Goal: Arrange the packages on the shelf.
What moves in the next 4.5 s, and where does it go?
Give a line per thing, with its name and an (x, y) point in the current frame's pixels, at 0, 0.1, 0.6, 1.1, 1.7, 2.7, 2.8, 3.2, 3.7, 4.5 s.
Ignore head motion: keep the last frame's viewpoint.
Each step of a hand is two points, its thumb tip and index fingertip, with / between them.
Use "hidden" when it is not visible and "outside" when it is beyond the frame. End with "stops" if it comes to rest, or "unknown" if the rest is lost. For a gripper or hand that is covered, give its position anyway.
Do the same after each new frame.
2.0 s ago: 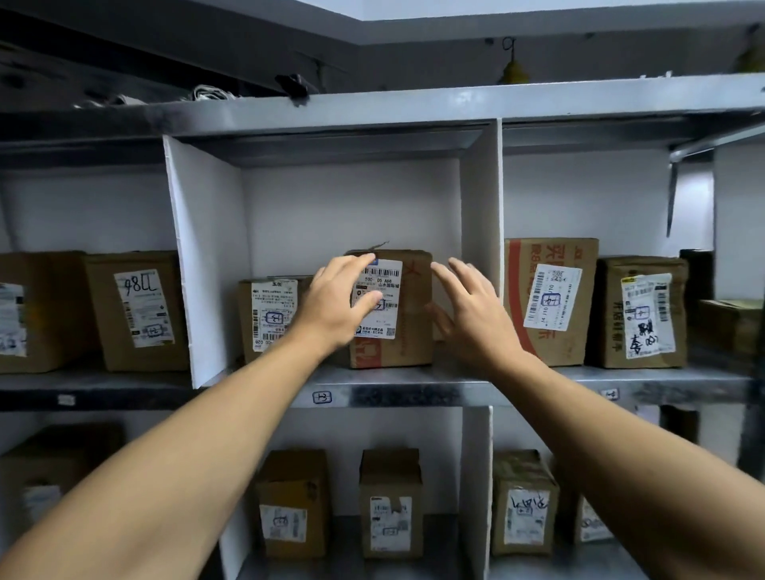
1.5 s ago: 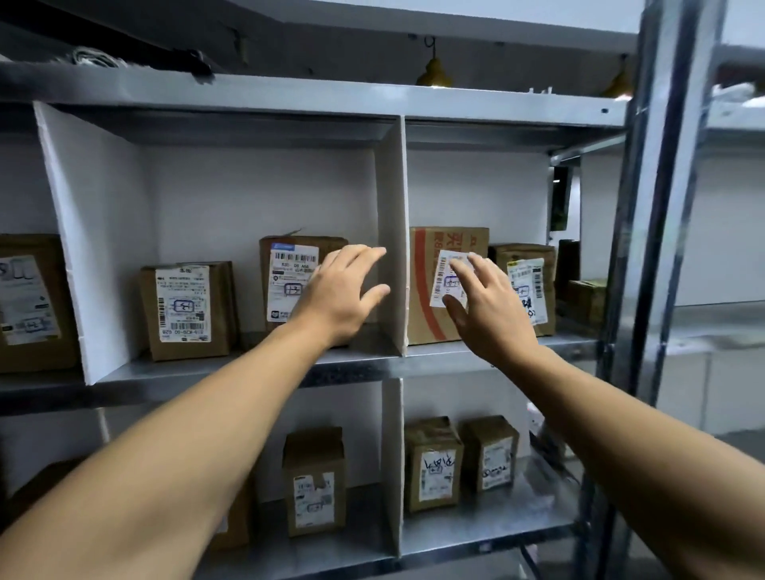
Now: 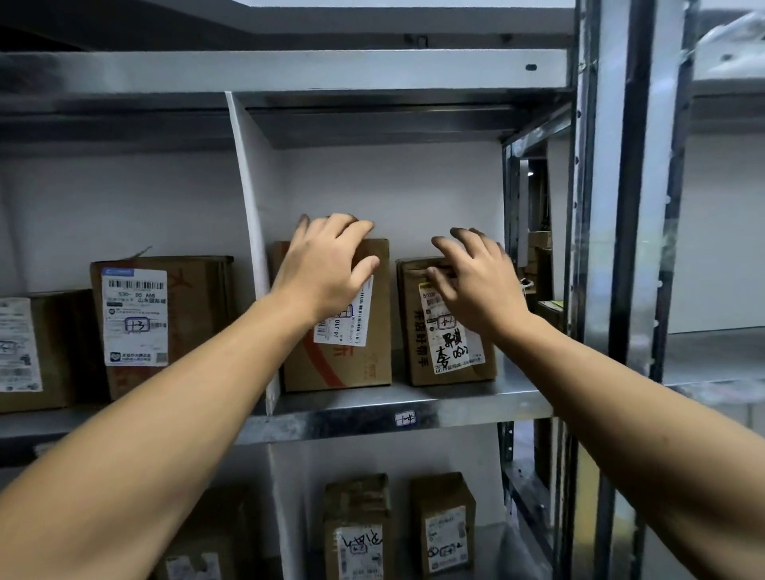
brown box with black printed characters and handwritten label: (447, 323) (450, 322) (461, 323) (470, 321) (475, 320) (442, 343) (442, 343) hidden hidden hidden
left hand: (374, 253)/(368, 220) (395, 256)/(391, 221) (454, 270)/(453, 232) (453, 284)/(448, 252) (459, 283)/(454, 251) (142, 552)/(163, 482) outside outside outside outside
right hand: (431, 269)/(438, 242) (444, 268)/(451, 239) (465, 283)/(467, 254) (486, 278)/(486, 250) (491, 274)/(490, 249) (241, 538)/(263, 485) outside/(163, 569) outside outside outside

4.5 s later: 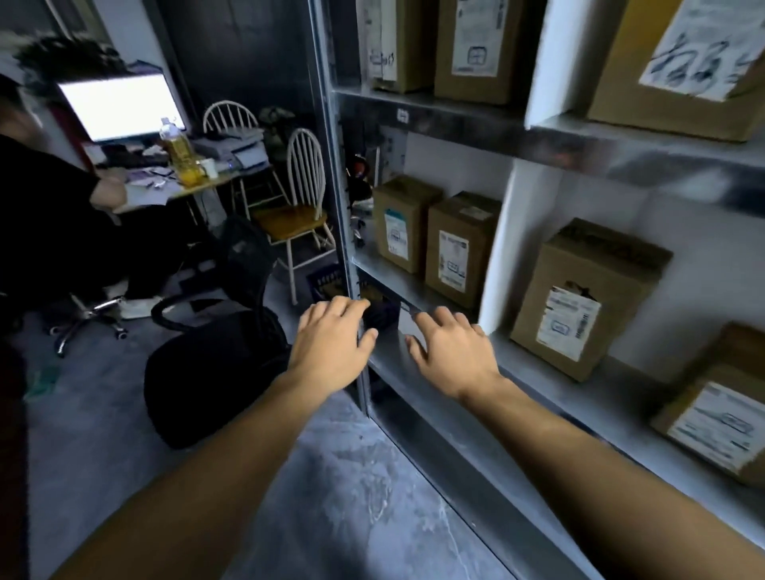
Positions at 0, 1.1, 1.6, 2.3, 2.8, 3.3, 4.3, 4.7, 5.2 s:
left hand: (373, 326)/(366, 297) (411, 196)/(414, 187) (413, 200)/(421, 191) (455, 218)/(472, 203) (457, 225)/(474, 211) (432, 218)/(445, 201) (599, 332)/(622, 304) (675, 289)/(696, 254) (666, 286)/(675, 253)
right hand: (408, 338)/(418, 325) (432, 202)/(444, 190) (438, 215)/(459, 205) (468, 235)/(490, 218) (471, 239)/(492, 222) (445, 255)/(464, 239) (660, 398)/(703, 382) (749, 381)/outside (754, 377)/outside

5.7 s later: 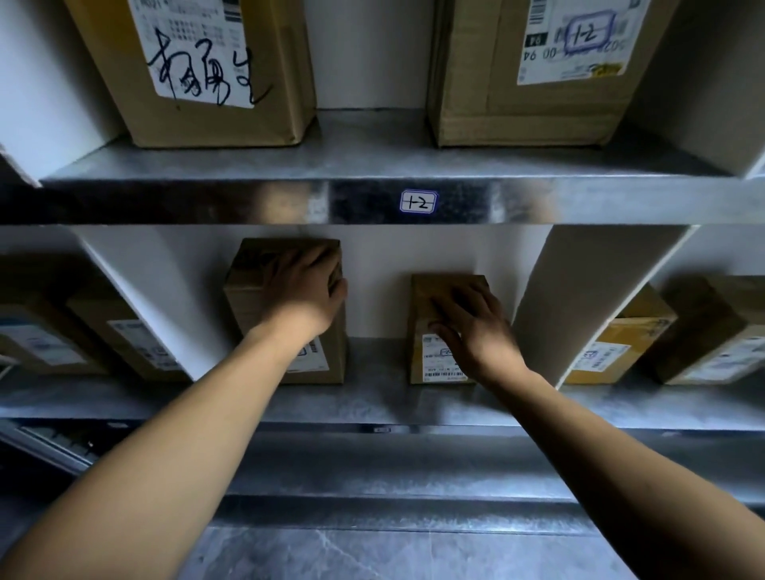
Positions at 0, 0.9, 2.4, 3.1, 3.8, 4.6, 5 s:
small brown box with torn white label: (711, 331) (711, 331) (711, 331) (723, 328) (742, 329) (744, 332) outside
left hand: (341, 278)/(336, 246) (392, 315)/(378, 277) (696, 338)/(676, 296) (663, 317)/(638, 286) (726, 315)/(707, 279) outside outside
right hand: (437, 323)/(439, 300) (454, 359)/(457, 332) (751, 352)/(758, 328) (738, 328)/(734, 297) outside/(764, 301) outside outside

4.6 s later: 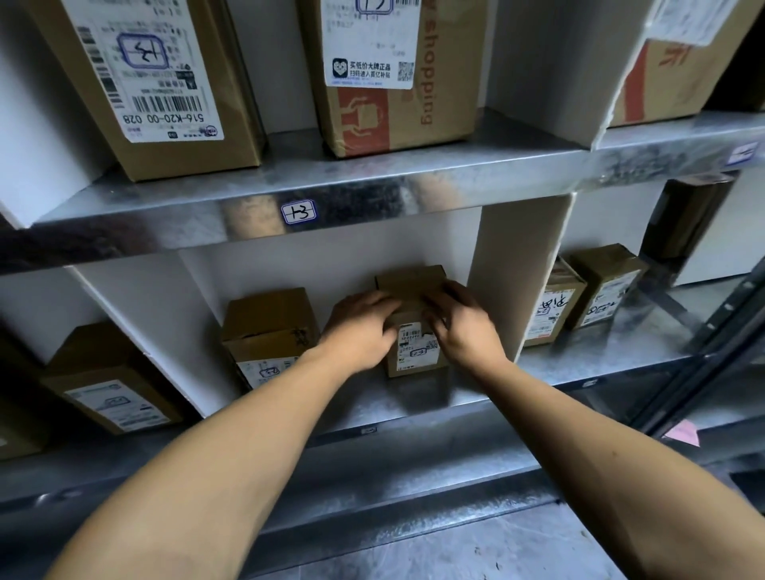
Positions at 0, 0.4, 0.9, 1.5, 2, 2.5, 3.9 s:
left hand: (397, 322)/(400, 293) (386, 330)/(387, 297) (403, 414)/(403, 374) (613, 362)/(604, 324) (584, 299)/(562, 268) (534, 296)/(518, 273) (623, 276)/(601, 257)
right hand: (427, 311)/(423, 291) (429, 328)/(435, 308) (485, 420)/(492, 394) (673, 360)/(671, 332) (622, 308)/(612, 283) (571, 286)/(556, 273) (648, 272)/(635, 258)

